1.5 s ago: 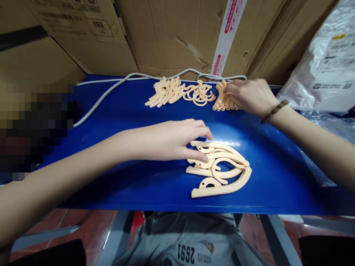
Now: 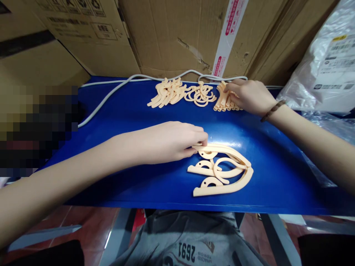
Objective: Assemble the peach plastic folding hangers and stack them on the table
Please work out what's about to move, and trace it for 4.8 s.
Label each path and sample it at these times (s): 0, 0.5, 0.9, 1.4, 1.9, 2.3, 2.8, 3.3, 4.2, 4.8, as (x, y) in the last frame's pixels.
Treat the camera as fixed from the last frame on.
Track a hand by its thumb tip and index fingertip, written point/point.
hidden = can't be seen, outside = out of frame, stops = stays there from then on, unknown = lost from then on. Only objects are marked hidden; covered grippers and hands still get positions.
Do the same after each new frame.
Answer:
peach folding hanger: (225, 170) (225, 164) (233, 146) (263, 146) (286, 120) (240, 91) (199, 90) (208, 99) (201, 98) (206, 100)
peach hanger clip: hidden hidden hidden (203, 120) (167, 82) hidden hidden hidden hidden hidden
peach hanger arm: hidden hidden hidden hidden hidden hidden hidden (211, 88) (244, 97) (245, 98)
left hand: (198, 149)/(199, 153) (205, 126)/(207, 124) (214, 107)/(215, 114) (214, 91)/(207, 108) (176, 66)/(166, 79) (186, 50)/(192, 79) (205, 99)/(208, 93) (197, 126)/(205, 114) (208, 98)/(198, 109) (232, 61)/(220, 88)
right hand: (231, 94)/(224, 91) (210, 124)/(210, 122) (220, 104)/(218, 105) (232, 105)/(226, 110) (238, 75)/(228, 85) (278, 36)/(268, 42) (218, 78)/(218, 78) (219, 88)/(218, 97) (226, 88)/(231, 82) (227, 86)/(230, 81)

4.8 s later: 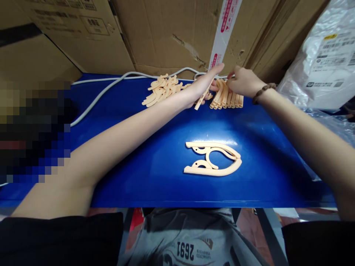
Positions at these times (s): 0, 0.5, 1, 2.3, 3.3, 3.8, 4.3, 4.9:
peach folding hanger: (202, 98) (206, 97) (205, 97) (213, 91) (220, 68) (239, 81) (228, 45) (231, 84)
peach hanger hook: hidden hidden hidden hidden (200, 74) (197, 84) hidden hidden
peach hanger clip: hidden hidden hidden hidden hidden (246, 125) (195, 71) (215, 35)
left hand: (228, 58)/(216, 85) (232, 58)/(219, 84) (227, 63)/(220, 86) (227, 65)/(217, 87) (202, 62)/(196, 81) (199, 79)/(195, 86) (207, 55)/(209, 63) (218, 27)/(208, 60)
right hand: (223, 83)/(226, 79) (227, 82)/(226, 83) (222, 83)/(226, 80) (238, 82)/(237, 83) (221, 72)/(223, 80) (232, 60)/(229, 63) (245, 48)/(254, 42) (223, 71)/(220, 87)

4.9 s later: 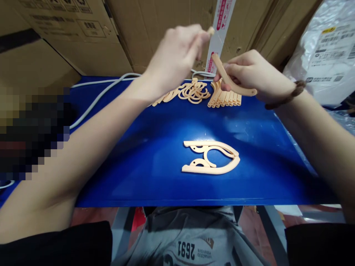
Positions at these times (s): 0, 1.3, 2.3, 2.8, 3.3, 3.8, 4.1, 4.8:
peach folding hanger: (229, 81) (236, 92) hidden hidden hidden hidden hidden hidden
peach folding hanger: (211, 157) (211, 157) (212, 152) (196, 160) (203, 157) (216, 152) (219, 155) (254, 152)
peach hanger clip: (210, 33) (176, 93) hidden hidden hidden hidden hidden hidden
peach hanger clip: hidden hidden hidden hidden hidden (193, 138) (206, 137) (173, 86)
left hand: (212, 25)/(204, 58) (177, 99)/(180, 90) (203, 91)/(211, 96) (203, 124)/(203, 106) (204, 125)/(193, 126) (193, 124)/(190, 124) (207, 114)/(201, 125) (178, 68)/(175, 83)
right hand: (220, 69)/(217, 85) (236, 94)/(229, 93) (203, 132)/(204, 134) (211, 119)/(209, 119) (205, 129)/(209, 128) (206, 126)/(209, 125) (212, 118)/(212, 116) (214, 110)/(209, 119)

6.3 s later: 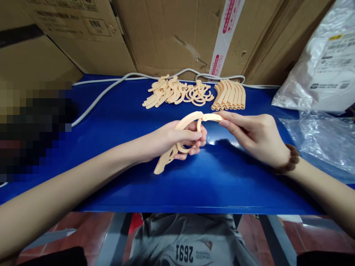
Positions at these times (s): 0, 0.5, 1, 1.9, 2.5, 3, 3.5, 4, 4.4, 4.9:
peach folding hanger: (191, 127) (189, 123) (187, 120) (203, 137) (211, 125) (232, 137) (238, 152) (239, 99) (212, 116) (246, 121)
peach hanger arm: (215, 117) (251, 93) (243, 94) (242, 94) (242, 94) (242, 94) (242, 94) hidden hidden hidden
peach hanger hook: hidden hidden hidden hidden (186, 135) (196, 122) (202, 84) hidden hidden hidden
peach hanger clip: hidden hidden hidden hidden hidden hidden hidden (205, 145) (192, 143) (209, 97)
left hand: (207, 140)/(204, 141) (200, 125)/(184, 127) (197, 119)/(182, 125) (202, 117)/(193, 132) (194, 112)/(187, 132) (200, 110)/(195, 119) (203, 82)/(200, 88) (216, 113)/(220, 124) (203, 112)/(207, 124) (208, 95)/(206, 115)
right hand: (219, 121)/(212, 120) (248, 89)/(246, 93) (234, 81)/(239, 80) (195, 132)/(202, 136) (217, 117)/(213, 118) (220, 114)/(218, 127) (223, 110)/(215, 112) (261, 89)/(277, 87) (225, 117)/(228, 121) (236, 95)/(232, 113)

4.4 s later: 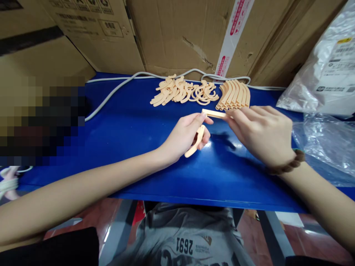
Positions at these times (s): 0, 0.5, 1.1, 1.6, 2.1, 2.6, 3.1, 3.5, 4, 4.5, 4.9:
peach folding hanger: (216, 116) (249, 121) (253, 89) (246, 97) (246, 95) (247, 95) hidden hidden hidden hidden hidden
peach hanger clip: (196, 140) (214, 97) (182, 86) hidden hidden hidden hidden hidden hidden hidden hidden
left hand: (208, 112)/(211, 123) (214, 95)/(211, 115) (193, 78)/(186, 78) (199, 71)/(192, 75) (207, 131)/(205, 133) (205, 132)/(204, 131) (204, 132)/(204, 130) (203, 132)/(203, 129) (201, 131)/(200, 121) (198, 132)/(200, 115) (201, 135)/(202, 116)
right hand: (228, 117)/(231, 121) (241, 96)/(236, 114) (252, 88)/(251, 86) (247, 100)/(239, 98) (249, 97)/(240, 97) (251, 92)/(240, 87) (238, 97)/(223, 96) (237, 97)/(221, 95) (232, 101)/(215, 97) (206, 134)/(200, 116) (207, 135)/(200, 118)

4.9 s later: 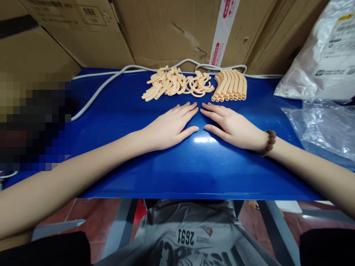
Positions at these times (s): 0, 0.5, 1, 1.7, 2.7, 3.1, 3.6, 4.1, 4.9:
peach hanger hook: hidden hidden hidden hidden (204, 83) (204, 83) (204, 82) (213, 81) (202, 111)

